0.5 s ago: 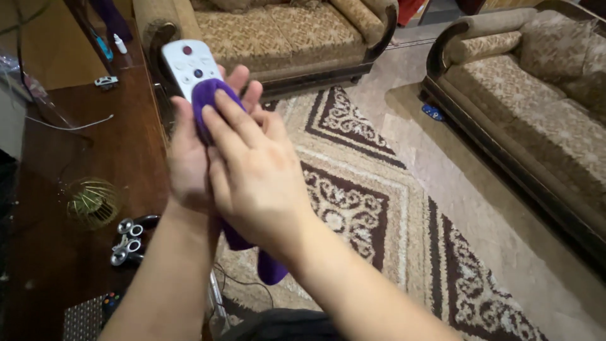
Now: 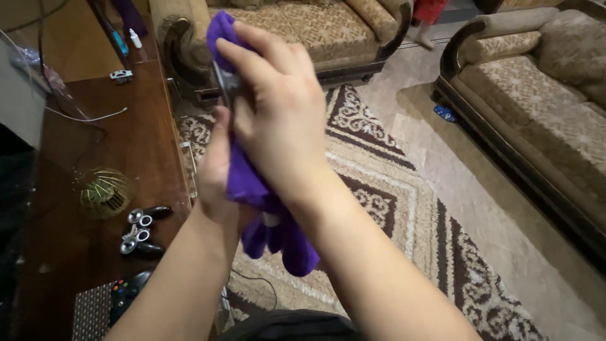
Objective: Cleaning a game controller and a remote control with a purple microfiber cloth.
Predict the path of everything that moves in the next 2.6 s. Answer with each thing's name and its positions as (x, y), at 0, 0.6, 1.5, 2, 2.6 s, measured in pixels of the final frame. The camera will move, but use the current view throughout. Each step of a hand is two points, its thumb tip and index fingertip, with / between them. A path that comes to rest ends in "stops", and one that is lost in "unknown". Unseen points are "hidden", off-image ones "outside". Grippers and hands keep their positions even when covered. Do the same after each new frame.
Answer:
white remote control: (227, 95) (201, 95) (192, 93) (157, 71) (181, 76)
purple microfiber cloth: (251, 175) (222, 181) (222, 179) (191, 188) (207, 170)
left hand: (218, 108)/(255, 82) (180, 95)/(232, 79) (180, 102)/(223, 76) (117, 77)/(156, 35) (172, 89)/(212, 66)
right hand: (242, 88)/(224, 42) (227, 95)/(207, 54) (198, 95)/(181, 43) (189, 137)/(160, 89) (190, 78)/(160, 13)

